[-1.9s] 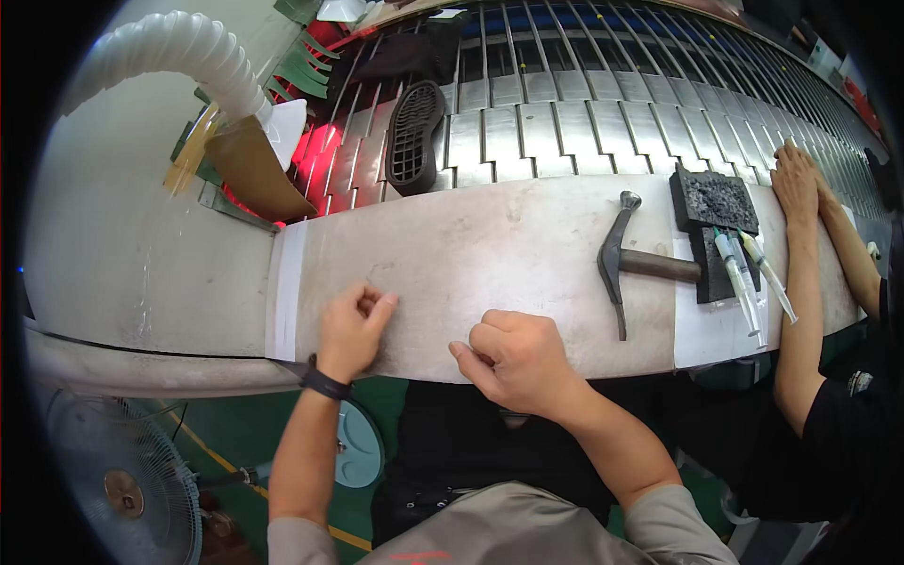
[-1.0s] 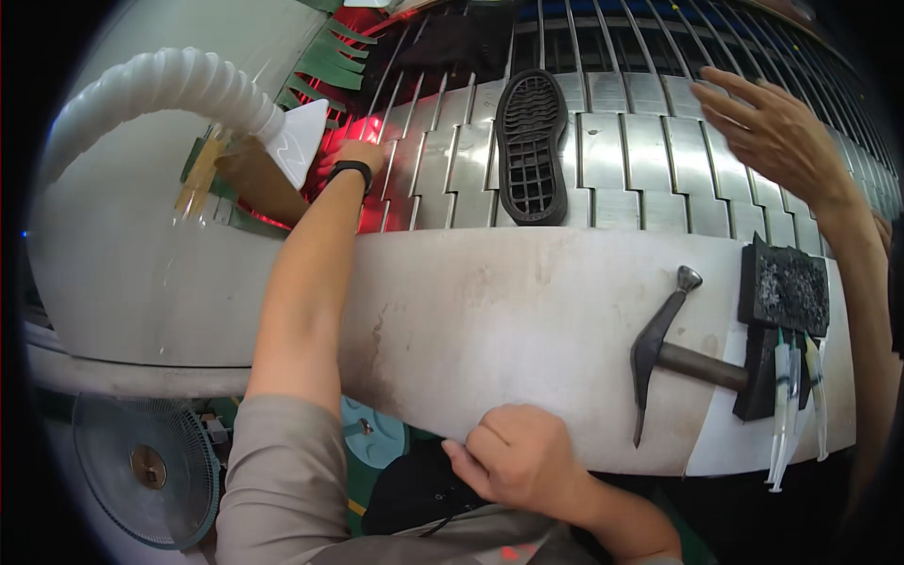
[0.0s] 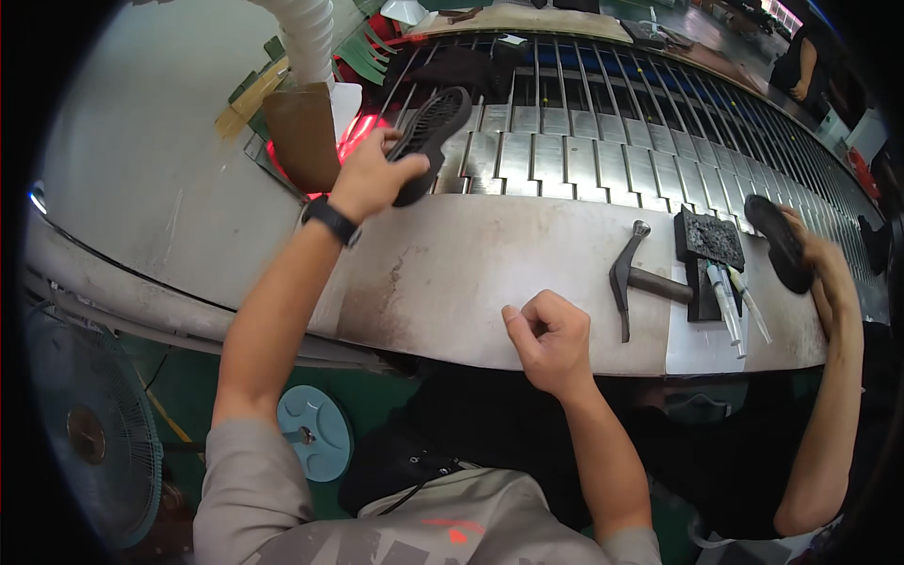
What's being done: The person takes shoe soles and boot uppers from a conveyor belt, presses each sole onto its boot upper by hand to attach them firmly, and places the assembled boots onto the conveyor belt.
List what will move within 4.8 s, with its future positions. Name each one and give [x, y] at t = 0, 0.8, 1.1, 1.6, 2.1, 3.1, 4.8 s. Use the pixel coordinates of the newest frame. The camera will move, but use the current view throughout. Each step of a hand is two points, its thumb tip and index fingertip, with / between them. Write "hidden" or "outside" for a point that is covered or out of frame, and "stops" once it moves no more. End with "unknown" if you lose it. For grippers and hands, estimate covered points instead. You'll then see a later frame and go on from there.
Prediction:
black rubber shoe sole: [428, 138] [437, 261] [434, 209] [471, 218] [473, 195] [459, 237] [414, 373]
black suede boot upper with zipper: hidden hidden hidden hidden hidden [466, 323] [579, 421]
left hand: [423, 157]/[398, 131] [429, 264]/[439, 250] [462, 114]/[450, 104] [388, 56]/[377, 61] [392, 70]/[384, 58] [414, 417]/[450, 351] [341, 285]/[444, 298]
right hand: [510, 307]/[533, 327] [525, 300]/[536, 293] [465, 372]/[478, 301] [481, 359]/[489, 310] [471, 353]/[483, 304] [533, 405]/[519, 384] [556, 412]/[526, 413]

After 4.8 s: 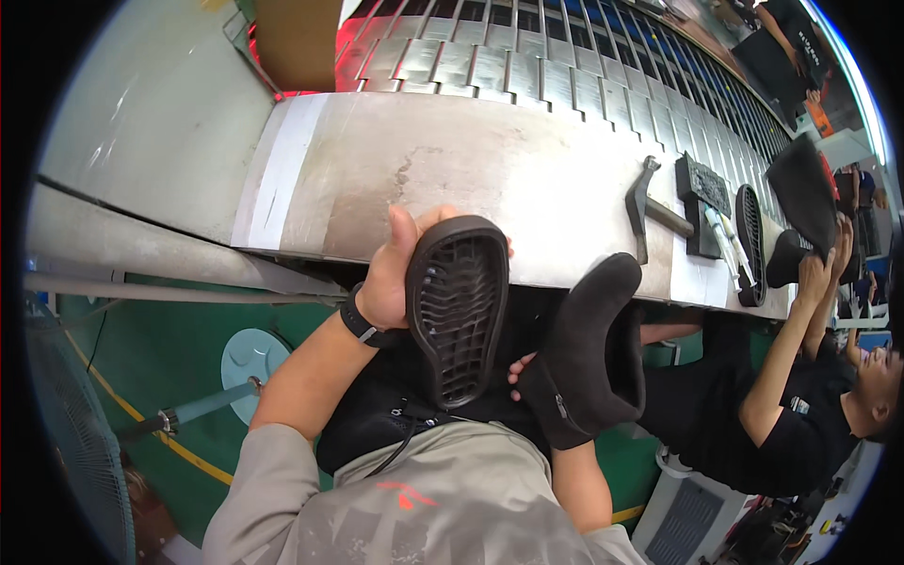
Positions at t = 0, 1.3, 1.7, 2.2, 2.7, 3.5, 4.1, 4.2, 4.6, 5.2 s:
black rubber shoe sole: [458, 311] [455, 281] [455, 280] [470, 270] [492, 268] [530, 269] [545, 281] [551, 276] [560, 293] [564, 293]
black suede boot upper with zipper: [582, 360] [489, 399] [486, 396] [500, 384] [502, 385] [524, 391] [521, 395] [525, 394] [565, 396] [557, 391]
left hand: [374, 201]/[493, 226] [430, 422]/[523, 229] [432, 416]/[521, 230] [459, 373]/[510, 223] [482, 322]/[499, 249] [528, 353]/[566, 224] [523, 308]/[567, 242] [532, 325]/[571, 241] [550, 357]/[567, 247] [540, 340]/[562, 261]
right hand: [561, 351]/[525, 353] [543, 353]/[496, 345] [531, 352]/[495, 341] [499, 356]/[477, 342] [486, 349]/[481, 336] [489, 352]/[475, 343] [485, 380]/[461, 381] [489, 375]/[466, 378] [503, 381]/[483, 386] [518, 380]/[487, 394]

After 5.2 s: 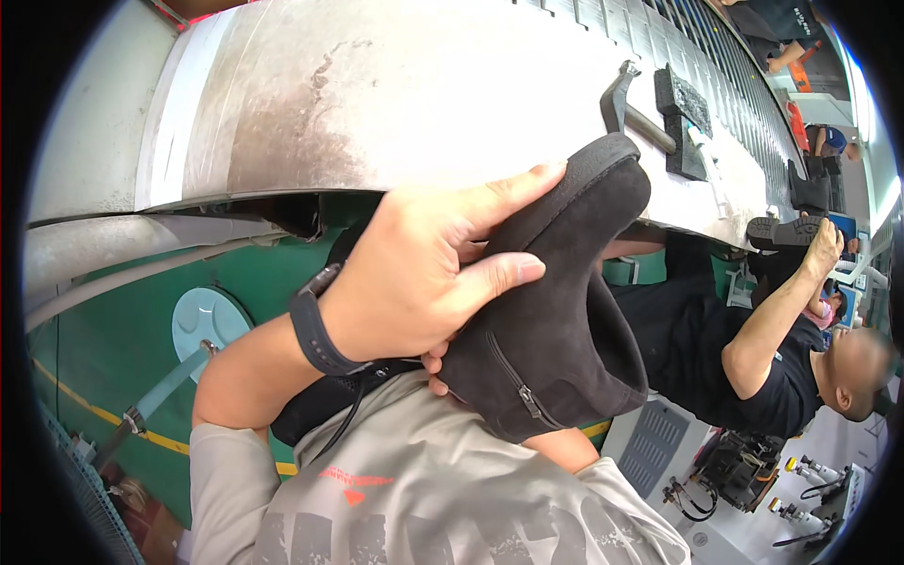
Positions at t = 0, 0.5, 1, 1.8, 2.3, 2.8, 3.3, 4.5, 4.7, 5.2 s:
black rubber shoe sole: [551, 202] [581, 131] [688, 38] outside outside outside outside outside outside outside
black suede boot upper with zipper: [544, 325] [535, 348] [547, 289] outside outside outside outside [403, 7] [394, 8] outside
left hand: [524, 262]/[549, 162] [605, 297]/[560, 73] [614, 260]/outside [542, 56]/outside [522, 40]/outside [517, 14]/outside outside outside outside [449, 12]/outside
right hand: [491, 309]/[457, 330] [520, 299]/[486, 260] [507, 259]/[502, 227] unknown

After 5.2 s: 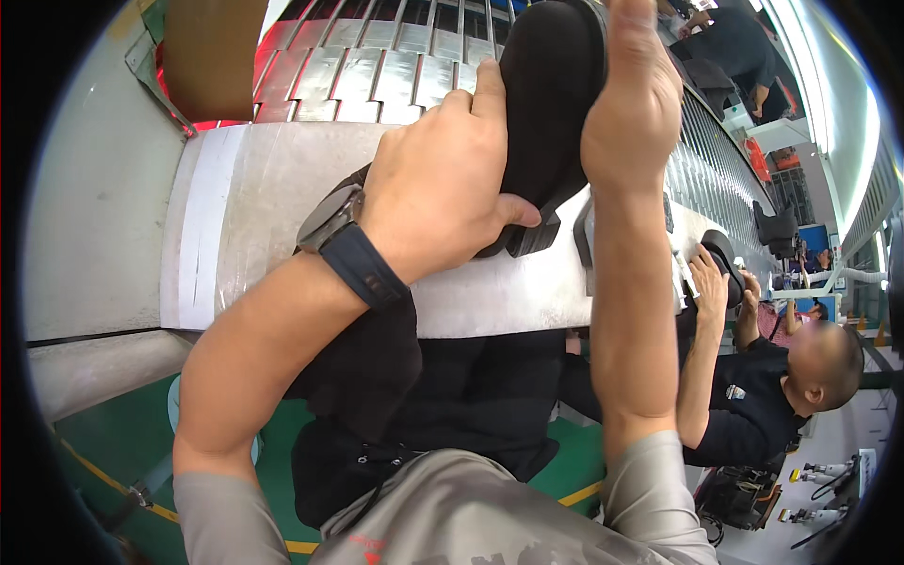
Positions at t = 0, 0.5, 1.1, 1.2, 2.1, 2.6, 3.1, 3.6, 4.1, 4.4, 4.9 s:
black rubber shoe sole: [568, 184] [627, 217] [528, 268] [536, 238] [598, 281] [612, 242] [624, 251] [668, 298] [651, 410] [625, 415] [614, 418]
black suede boot upper with zipper: [530, 155] [557, 186] [424, 278] [425, 237] [528, 266] [517, 271] [533, 293] [621, 291] [612, 430] [580, 447] [570, 424]
left hand: [514, 206]/[484, 66] [515, 246]/[509, 85] [413, 229]/[395, 153] [452, 203]/[417, 90] [591, 279]/[610, 140] [560, 225]/[572, 74] [554, 247]/[590, 102] [557, 336]/[651, 168] [536, 470]/[590, 379] [510, 472]/[546, 417] [483, 477]/[540, 424]
right hand: outside [581, 38]/[580, 24] [518, 373]/[593, 326] [505, 346]/[544, 292] [710, 150]/[694, 119] [704, 155]/[668, 111] [698, 159]/[678, 118] [727, 250]/[717, 179] [675, 488]/[693, 380] [643, 469]/[651, 442] [626, 485]/[631, 470]

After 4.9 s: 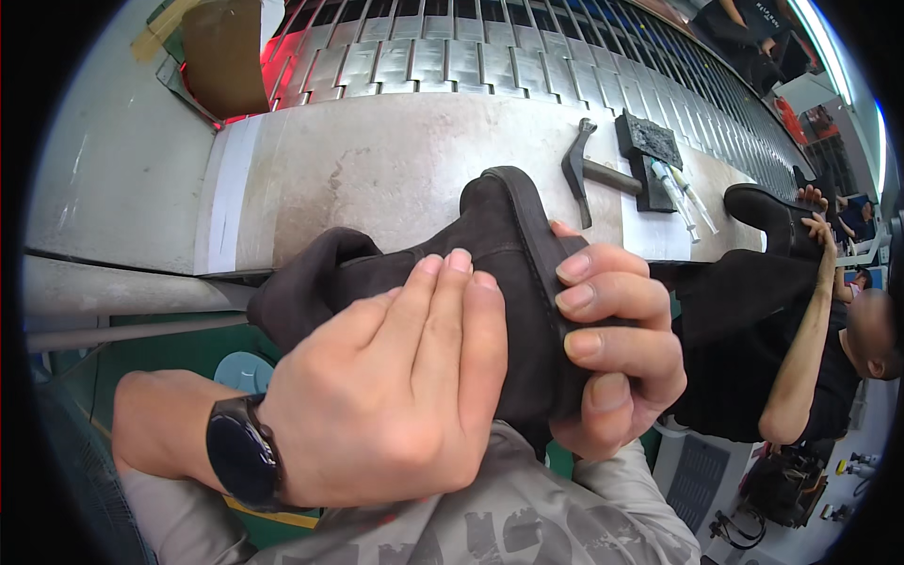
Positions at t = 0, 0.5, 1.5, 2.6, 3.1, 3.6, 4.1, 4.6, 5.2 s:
black rubber shoe sole: [548, 268] [453, 220] [443, 237] [436, 228] [473, 208] [457, 193] [396, 204] [471, 228] [471, 215]
black suede boot upper with zipper: [494, 268] [380, 207] [370, 201] [378, 206] [394, 171] [374, 158] [326, 151] [402, 211] [404, 203]
left hand: [423, 343]/[461, 264] [331, 277]/[362, 243] [422, 295]/[382, 229] [425, 319]/[379, 241] [471, 247]/[438, 123] [460, 218]/[435, 135] [335, 229]/[315, 154] [455, 81]/[418, 105] [420, 90]/[398, 103]
right hand: [585, 371]/[577, 336] [410, 327]/[386, 288] [463, 269]/[420, 222] [446, 243]/[454, 138] [476, 183]/[493, 227] [465, 86]/[455, 92] [457, 74]/[469, 126] [535, 82]/[471, 100] [437, 80]/[431, 94]

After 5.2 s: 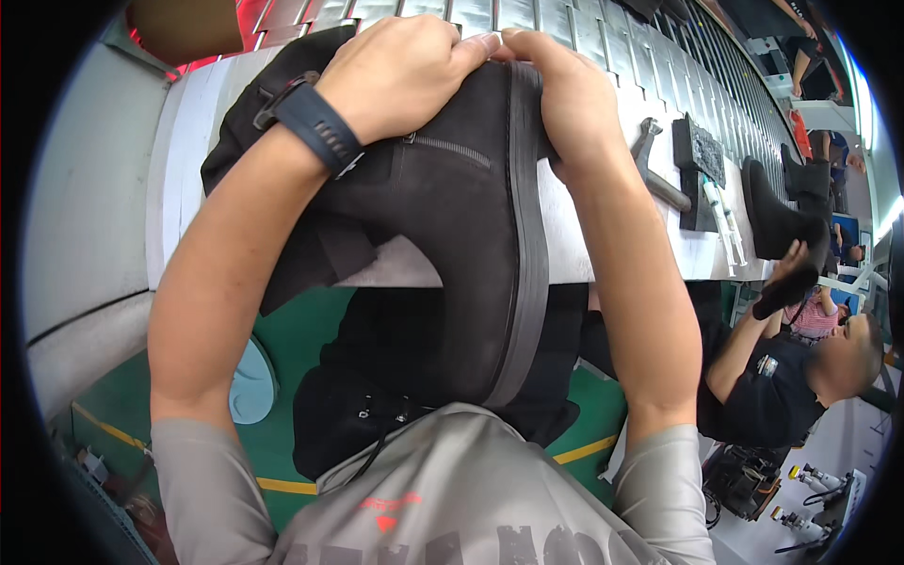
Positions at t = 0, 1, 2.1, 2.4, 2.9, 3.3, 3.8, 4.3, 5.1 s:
black rubber shoe sole: [530, 219] [546, 211] [542, 219] [537, 216] [562, 184] [764, 396] [706, 406] [668, 415] [660, 450]
black suede boot upper with zipper: [445, 191] [436, 172] [443, 161] [427, 164] [416, 140] [711, 349] [643, 429] [606, 438] [614, 424]
left hand: [488, 48]/[444, 56] [481, 263]/[511, 216] [466, 271]/[496, 198] [452, 276]/[484, 211] [347, 326]/[300, 159] [708, 357]/[682, 162] [542, 474]/[634, 430] [488, 458]/[594, 356] [478, 445]/[551, 345]
right hand: [518, 41]/[497, 55] [570, 134]/[538, 105] [576, 231]/[534, 208] [574, 130]/[578, 152] [614, 44]/outside [735, 442]/[807, 266] [717, 447]/[725, 350] [672, 528]/[727, 386] [686, 519]/[683, 440]

